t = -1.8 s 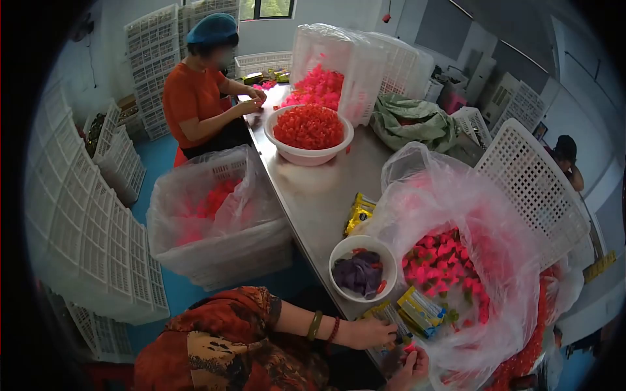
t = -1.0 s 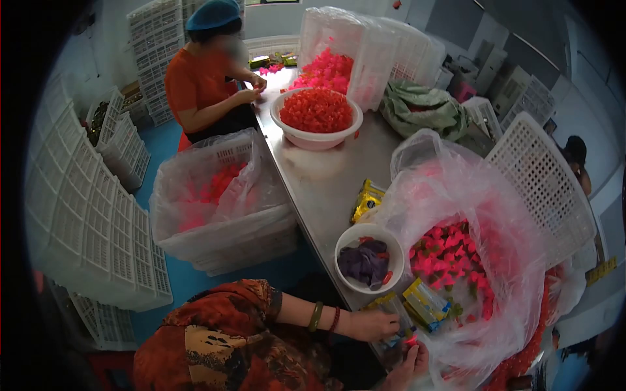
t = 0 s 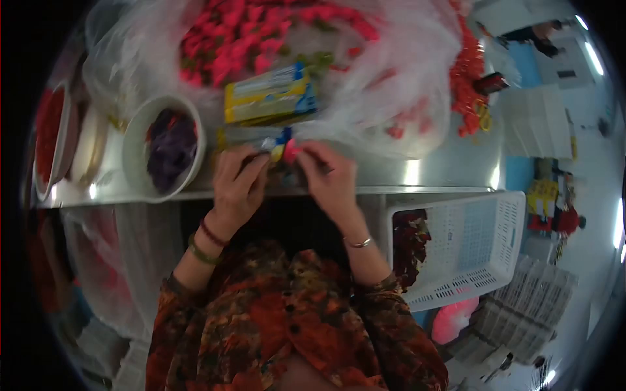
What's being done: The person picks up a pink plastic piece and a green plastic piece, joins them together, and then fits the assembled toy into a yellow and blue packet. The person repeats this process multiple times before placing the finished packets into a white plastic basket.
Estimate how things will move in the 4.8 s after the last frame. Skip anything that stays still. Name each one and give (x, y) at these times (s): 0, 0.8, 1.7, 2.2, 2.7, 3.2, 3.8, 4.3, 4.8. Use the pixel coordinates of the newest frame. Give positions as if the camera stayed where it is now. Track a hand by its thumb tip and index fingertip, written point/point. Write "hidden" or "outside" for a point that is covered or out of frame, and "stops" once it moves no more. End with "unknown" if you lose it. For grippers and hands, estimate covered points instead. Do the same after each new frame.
yellow and blue packet: (260, 149) (264, 157) (275, 179) (366, 266) (356, 217) (344, 219) (457, 224) (441, 224) hidden
left hand: (259, 162)/(265, 156) (263, 168)/(268, 162) (278, 187)/(280, 187) (263, 207)/(271, 211) (278, 208)/(287, 205) (315, 221)/(326, 194) (321, 222)/(334, 216) (341, 223)/(350, 221) (300, 189)/(305, 180)
right hand: (302, 152)/(301, 142) (279, 166)/(283, 163) (284, 185)/(274, 156) (414, 222)/(421, 228) (390, 198)/(383, 191) (355, 222)/(357, 201) (463, 234)/(467, 219) (443, 227)/(444, 222) (413, 215)/(416, 216)

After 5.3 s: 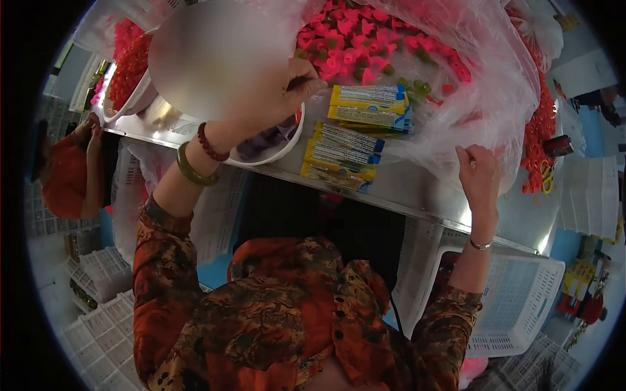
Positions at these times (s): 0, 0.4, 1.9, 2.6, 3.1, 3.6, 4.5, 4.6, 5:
pink and green plastic toy: hidden hidden (334, 52) (357, 188) (355, 181) (378, 179) (379, 184) (379, 186) (379, 193)
small red plastic piece: hidden hidden hidden (452, 143) (451, 136) (453, 144) (390, 184) (389, 185) (388, 191)
left hand: (319, 86)/(313, 83) (334, 68)/(330, 58) (336, 58)/(334, 49) (369, 195)/(367, 191) (362, 189)/(372, 184) (394, 189)/(392, 182) (377, 196)/(383, 177) (377, 197)/(380, 175) (373, 183)/(382, 171)
right hand: (460, 149)/(468, 157) (481, 145)/(482, 146) (524, 131)/(526, 135) (443, 141)/(451, 132) (447, 141)/(455, 134) (459, 147)/(461, 137) (392, 182)/(385, 171) (388, 185)/(383, 174) (389, 183)/(389, 182)

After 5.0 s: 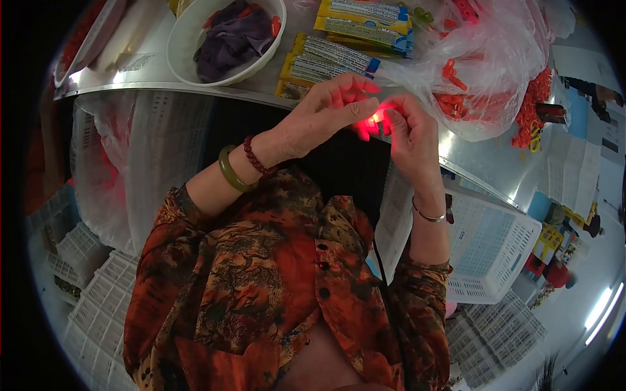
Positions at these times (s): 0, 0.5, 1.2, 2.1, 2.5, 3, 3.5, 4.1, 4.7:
pink and green plastic toy: (375, 117) (409, 103) (390, 100) (390, 90) (377, 88) (368, 89) (366, 85) (389, 84) (359, 80)
small red plastic piece: (385, 116) (422, 107) (399, 103) (398, 94) (386, 91) (380, 89) (374, 86) (401, 89) hidden
yellow and blue packet: (308, 78) (335, 91) (338, 95) (330, 93) (333, 84) stops
left hand: (372, 104)/(380, 93) (341, 94)/(347, 83) (341, 94)/(346, 82) (320, 70)/(327, 64) (331, 79)/(333, 62) (340, 82)/(343, 67) (337, 76)/(345, 65) (328, 72)/(338, 59) (329, 72)/(338, 64)
right hand: (387, 108)/(387, 106) (422, 105)/(418, 103) (402, 100)/(400, 98) (401, 90)/(397, 88) (387, 89)/(387, 88) (377, 86)/(375, 84) (377, 84)/(370, 80) (413, 88)/(402, 83) (369, 83)/(375, 76)

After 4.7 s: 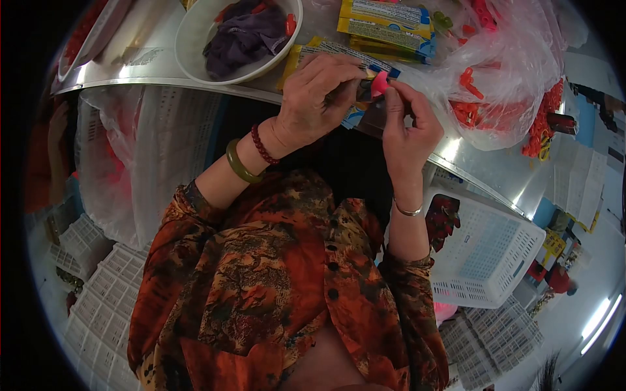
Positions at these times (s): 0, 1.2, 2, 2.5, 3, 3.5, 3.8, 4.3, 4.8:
yellow and blue packet: (356, 86) (402, 149) (474, 232) (446, 273) (418, 262) hidden hidden hidden hidden
small red plastic piece: hidden hidden hidden hidden hidden hidden hidden (481, 112) (472, 78)
yellow and blue packet: hidden hidden hidden hidden hidden (391, 19) (391, 19) (403, 22) (407, 20)
left hand: (349, 76)/(359, 69) (397, 145)/(408, 148) (430, 217)/(448, 230) (417, 206)/(433, 215) (410, 209)/(428, 217) (401, 184)/(411, 179) (399, 87)/(400, 80) (390, 33)/(402, 19) (390, 35)/(396, 30)
right hand: (389, 90)/(395, 82) (390, 144)/(407, 130) (478, 241)/(481, 233) (450, 277)/(452, 275) (415, 264)/(414, 265) (474, 196)/(472, 204) (480, 121)/(484, 109) (479, 115)/(486, 103) (467, 83)/(470, 77)

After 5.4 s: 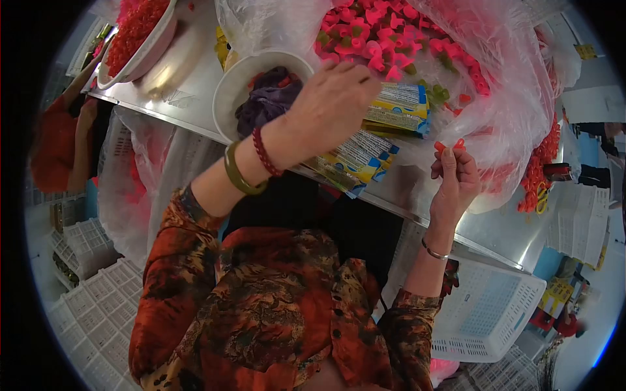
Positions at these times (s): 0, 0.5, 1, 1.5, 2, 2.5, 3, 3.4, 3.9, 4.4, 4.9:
pink and green plastic toy: hidden hidden (386, 130) (391, 158) (392, 163) (432, 158) (446, 138) (434, 130) (425, 136) hidden hidden
small red plastic piece: (442, 148) (435, 150) (417, 147) (408, 160) (401, 163) (445, 165) (456, 145) (444, 136) hidden hidden hidden
yellow and blue packet: (393, 100) (393, 100) (393, 100) (393, 100) (393, 100) (398, 102) (404, 106) (404, 122) (405, 130) (395, 137) (397, 154)
left hand: (365, 97)/(370, 91) (364, 72)/(360, 57) (376, 137)/(392, 120) (377, 166)/(394, 151) (382, 169)/(396, 155) (403, 120)/(409, 110) (398, 114)/(406, 111) (394, 119)/(403, 115) (395, 128)/(404, 120) (406, 155)/(412, 146) (402, 168)/(413, 162)
right hand: (449, 149)/(446, 150) (441, 152)/(440, 151) (431, 148)/(424, 145) (420, 157)/(415, 156) (408, 157)/(405, 158) (455, 163)/(450, 163) (469, 145)/(460, 146) (456, 135)/(450, 137) (432, 137)/(436, 139) (427, 157)/(428, 147) (405, 180)/(409, 154)

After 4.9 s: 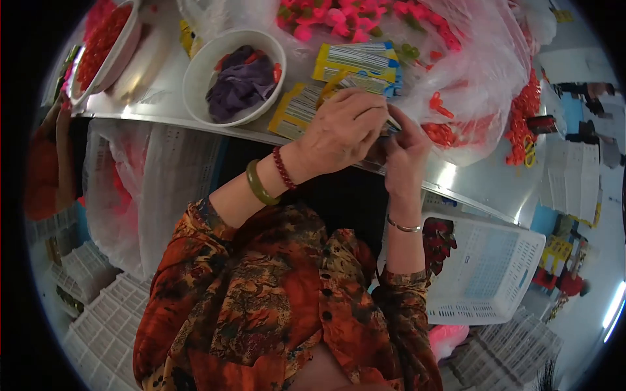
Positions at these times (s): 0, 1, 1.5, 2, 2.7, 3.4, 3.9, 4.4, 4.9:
yellow and blue packet: (370, 109) (479, 284) (431, 285) hidden hidden hidden hidden hidden hidden
pink and green plastic toy: hidden hidden hidden hidden hidden (342, 16) (390, 121) (419, 123) (425, 124)
small red plastic piece: hidden hidden hidden hidden (437, 100) (443, 110) (434, 118) (435, 122) (478, 131)
left hand: (376, 121)/(386, 112) (414, 218)/(424, 221) (410, 224)/(428, 227) (392, 174)/(396, 165) (332, 18)/(343, 7) (344, 23)/(344, 20) (411, 127)/(414, 113) (441, 132)/(438, 127) (436, 130)/(436, 109)
right hand: (383, 137)/(383, 110) (471, 285)/(475, 278) (429, 283)/(427, 288) (455, 228)/(454, 231) (433, 102)/(440, 93) (453, 107)/(449, 107) (445, 113)/(437, 115) (447, 117)/(436, 124) (488, 131)/(475, 131)

